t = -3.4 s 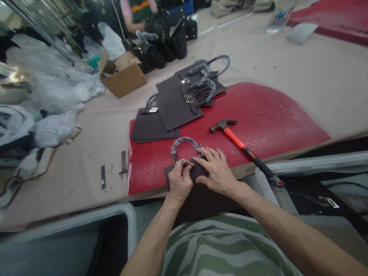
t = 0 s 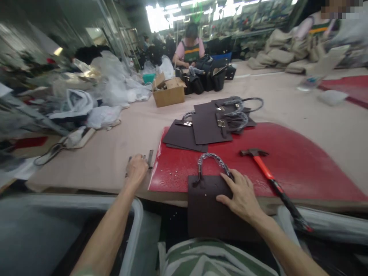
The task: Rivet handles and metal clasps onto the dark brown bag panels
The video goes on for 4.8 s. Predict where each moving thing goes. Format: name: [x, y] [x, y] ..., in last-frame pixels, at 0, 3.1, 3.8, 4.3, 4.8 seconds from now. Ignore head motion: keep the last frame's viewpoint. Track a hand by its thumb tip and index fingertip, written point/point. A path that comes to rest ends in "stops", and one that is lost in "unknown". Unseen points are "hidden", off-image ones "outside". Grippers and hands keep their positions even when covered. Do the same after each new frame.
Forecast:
dark brown bag panel with handle: [214, 204] outside stops
dark brown bag panel with handle: [211, 127] [193, 125] [224, 202] [224, 208] [223, 206]
left hand: [147, 160]/[145, 159] [195, 92]/[187, 94] [205, 162]/[200, 165] [202, 174]/[201, 169] [201, 199]/[196, 176]
right hand: [219, 194]/[223, 175] [231, 179]/[235, 168] [247, 179]/[246, 167] [213, 193]/[216, 174] [206, 196]/[208, 174]

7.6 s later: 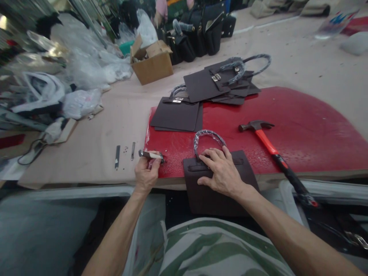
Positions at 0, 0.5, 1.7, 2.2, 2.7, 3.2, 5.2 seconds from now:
dark brown bag panel with handle: [220, 184] [219, 183] [222, 183] [223, 182] [223, 182] [223, 181] [223, 191]
pronged metal punch with white band: [151, 155] [160, 163] [177, 168] [178, 169] [177, 171] [179, 167] [191, 159]
left hand: [160, 159]/[157, 153] [172, 165]/[173, 161] [187, 169]/[188, 167] [188, 169]/[189, 166] [186, 171]/[187, 167] [188, 169]/[190, 165] [192, 168]/[196, 167]

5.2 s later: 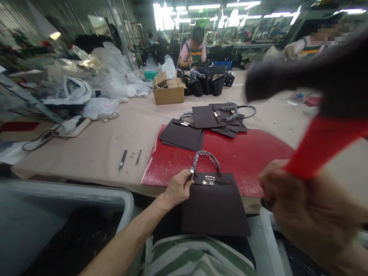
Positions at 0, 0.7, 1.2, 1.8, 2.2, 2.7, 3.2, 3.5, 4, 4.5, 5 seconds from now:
pronged metal punch with white band: [191, 172] [187, 177] [176, 169] [214, 175] [217, 176] [218, 180] [217, 180] [214, 181] [215, 183] [219, 186] [219, 189]
left hand: [191, 182]/[194, 181] [189, 182]/[193, 179] [189, 174]/[189, 171] [221, 180]/[223, 178] [225, 181]/[227, 180] [225, 184]/[229, 180] [224, 184]/[227, 181] [223, 185]/[225, 182] [224, 186]/[226, 183] [226, 187]/[229, 183] [225, 188]/[229, 187]

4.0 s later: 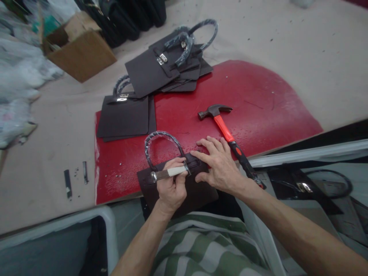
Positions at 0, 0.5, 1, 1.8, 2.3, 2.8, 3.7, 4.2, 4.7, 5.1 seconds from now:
dark brown bag panel with handle: [177, 186] [179, 186] [178, 185] [179, 187] [182, 194] [182, 194] [182, 194] [183, 192] [187, 190] [182, 189]
claw hammer with red and black handle: [232, 143] [232, 143] [232, 143] [232, 143] [237, 145] [270, 143] [254, 149] [234, 135] stops
pronged metal punch with white band: [171, 172] [175, 175] [177, 178] [182, 167] [188, 161] [192, 158] [194, 158] [188, 159] [116, 170] [74, 177]
left hand: [184, 170]/[186, 166] [187, 170]/[189, 166] [188, 170]/[191, 168] [191, 166]/[194, 163] [192, 167]/[195, 164] [193, 166]/[196, 163] [194, 166]/[196, 165] [190, 165]/[194, 161] unknown
right hand: [195, 176]/[191, 153] [194, 176]/[191, 153] [195, 175]/[192, 153] [196, 176]/[192, 152] [233, 152]/[233, 145] [258, 144]/[262, 159] [248, 150]/[259, 166] [194, 169]/[185, 155] [192, 168]/[188, 151] [190, 168]/[185, 151]

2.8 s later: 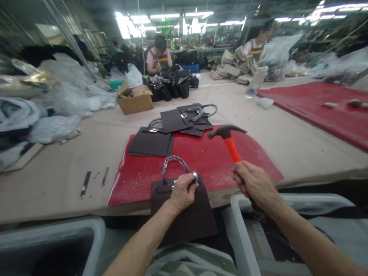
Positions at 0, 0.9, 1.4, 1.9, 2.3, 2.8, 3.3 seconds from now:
claw hammer with red and black handle: [239, 167] [235, 176] [224, 168] stops
pronged metal punch with white band: [195, 178] [198, 177] [194, 177] [137, 177] [97, 177] [97, 181] [97, 181]
right hand: [233, 165]/[236, 176] [231, 174]/[239, 187] [195, 189]/[190, 176] [193, 188]/[192, 174] [192, 187]/[190, 174] [191, 183]/[191, 182] [194, 176]/[192, 176]

